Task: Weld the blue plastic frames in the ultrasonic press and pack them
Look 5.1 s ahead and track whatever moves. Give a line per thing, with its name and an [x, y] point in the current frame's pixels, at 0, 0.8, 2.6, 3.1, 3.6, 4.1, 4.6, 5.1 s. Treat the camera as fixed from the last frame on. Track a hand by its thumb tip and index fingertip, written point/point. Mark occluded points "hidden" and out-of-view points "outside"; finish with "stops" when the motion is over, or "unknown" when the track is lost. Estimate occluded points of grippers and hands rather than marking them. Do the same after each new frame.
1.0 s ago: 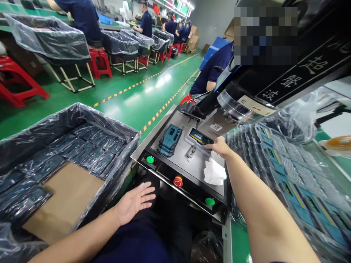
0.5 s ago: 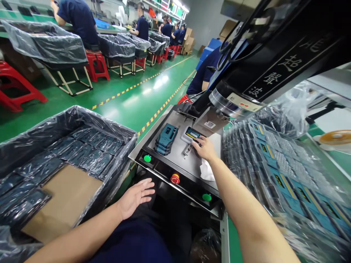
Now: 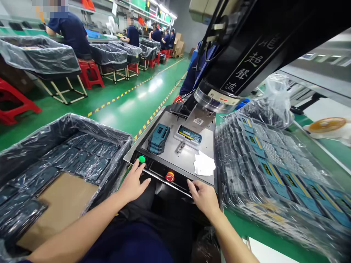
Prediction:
blue plastic frame: [189, 134] [189, 134] [187, 133] [180, 153] [169, 179] [155, 215] [159, 213] [159, 208]
left hand: [148, 179]/[145, 164] [133, 170]/[130, 161] [118, 173]/[114, 167] [117, 174]/[113, 166] [144, 187]/[143, 176] [153, 201]/[153, 195] [162, 205]/[154, 180] [157, 185]/[155, 187]
right hand: [188, 180]/[190, 189] [194, 191]/[196, 202] [184, 135]/[186, 140] unknown

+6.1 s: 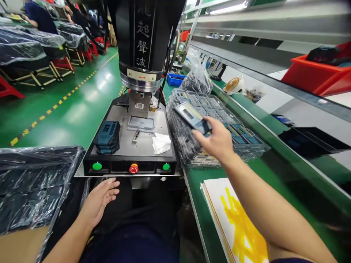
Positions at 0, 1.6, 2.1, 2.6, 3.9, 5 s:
blue plastic frame: [192, 118] [203, 112] stops
blue plastic frame: [108, 133] [111, 132] [105, 151] [98, 179] [135, 199] [138, 160]
yellow plastic strip: hidden hidden hidden hidden [129, 189] [132, 163]
left hand: [115, 181]/[116, 178] [115, 137]/[100, 128] unknown
right hand: [194, 132]/[202, 119] [222, 135]/[222, 132] [236, 193]/[234, 189] [226, 190]/[225, 186] [132, 207]/[125, 205] [144, 173]/[143, 151]

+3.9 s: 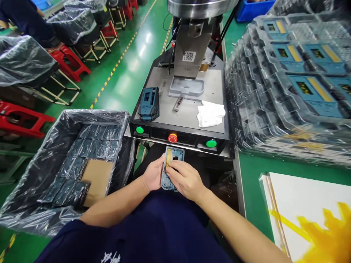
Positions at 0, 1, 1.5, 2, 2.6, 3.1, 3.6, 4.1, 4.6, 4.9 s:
blue plastic frame: [173, 168] [178, 131] [192, 88] [188, 84] [184, 87] [184, 84] [188, 86] stops
yellow plastic strip: [168, 158] [172, 133] [188, 91] [185, 86] [182, 89] [180, 86] [182, 87] [182, 87] hidden hidden
left hand: [166, 155]/[176, 160] [152, 146]/[151, 140] [129, 150]/[122, 145] [129, 150]/[123, 146] [129, 150]/[123, 145] [129, 150]/[123, 146] [134, 148]/[126, 140] [150, 146]/[146, 133] [128, 145]/[120, 142] [129, 147]/[124, 146]
right hand: [171, 174]/[164, 170] [185, 146]/[187, 122] [196, 98]/[200, 84] [196, 91]/[196, 86] [187, 93]/[189, 86] [179, 91]/[181, 92] [187, 124]/[189, 128] [202, 140]/[202, 146] stops

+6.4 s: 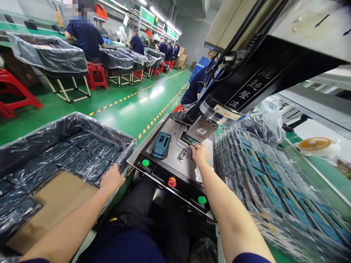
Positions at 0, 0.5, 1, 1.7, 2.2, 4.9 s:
blue plastic frame: [190, 141] [186, 167] [164, 217] [163, 216] [158, 205] [284, 174]
yellow plastic strip: [188, 142] [185, 166] [163, 206] [160, 203] [158, 197] [287, 173]
left hand: [122, 173]/[118, 169] [124, 170]/[120, 162] [162, 199]/[159, 191] [168, 211]/[161, 186] [161, 189]/[156, 186] unknown
right hand: [192, 145]/[191, 146] [194, 175]/[191, 172] [171, 208]/[169, 202] [171, 203]/[164, 200] [169, 229]/[171, 200] outside

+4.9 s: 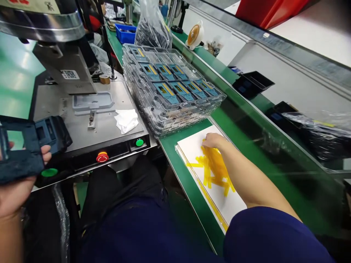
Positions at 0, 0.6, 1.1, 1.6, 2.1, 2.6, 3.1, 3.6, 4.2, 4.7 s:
blue plastic frame: hidden [86, 188] [101, 187] [100, 188] [107, 185] [108, 186] [104, 185] [92, 176] [100, 107] [96, 104]
yellow plastic strip: hidden [202, 139] [139, 158] [113, 170] [92, 180] [91, 179] [95, 183] [86, 178] [99, 112] [96, 108]
right hand: [204, 144]/[207, 142] [199, 130]/[202, 130] [139, 145]/[143, 143] [116, 157]/[122, 156] [108, 191]/[95, 194] [108, 195]/[96, 198] [105, 196]/[97, 191] [105, 192]/[93, 163] [110, 117]/[106, 101] unknown

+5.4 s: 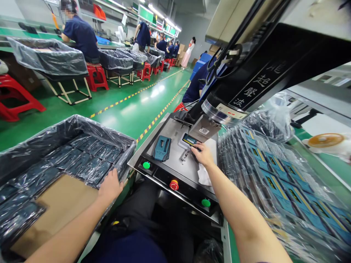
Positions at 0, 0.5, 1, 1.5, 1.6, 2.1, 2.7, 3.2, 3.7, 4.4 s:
blue plastic frame: [192, 142] [195, 143] [195, 143] [195, 143] [195, 143] [195, 143] [194, 145] [193, 142] [193, 145] [166, 218]
yellow plastic strip: [190, 144] [191, 144] [191, 144] [191, 144] hidden hidden hidden [190, 143] [182, 164] [164, 214]
left hand: [122, 180]/[116, 170] [124, 180]/[119, 168] [152, 186]/[154, 169] [147, 181]/[145, 165] [140, 177]/[136, 163] [123, 178]/[118, 169] stops
right hand: [192, 147]/[192, 145] [193, 160]/[193, 158] [199, 197]/[198, 201] [199, 201]/[199, 203] [200, 200]/[200, 202] [202, 177]/[203, 179] [194, 149]/[199, 149] [196, 146]/[198, 148] [198, 153]/[199, 156] [172, 215]/[172, 218]

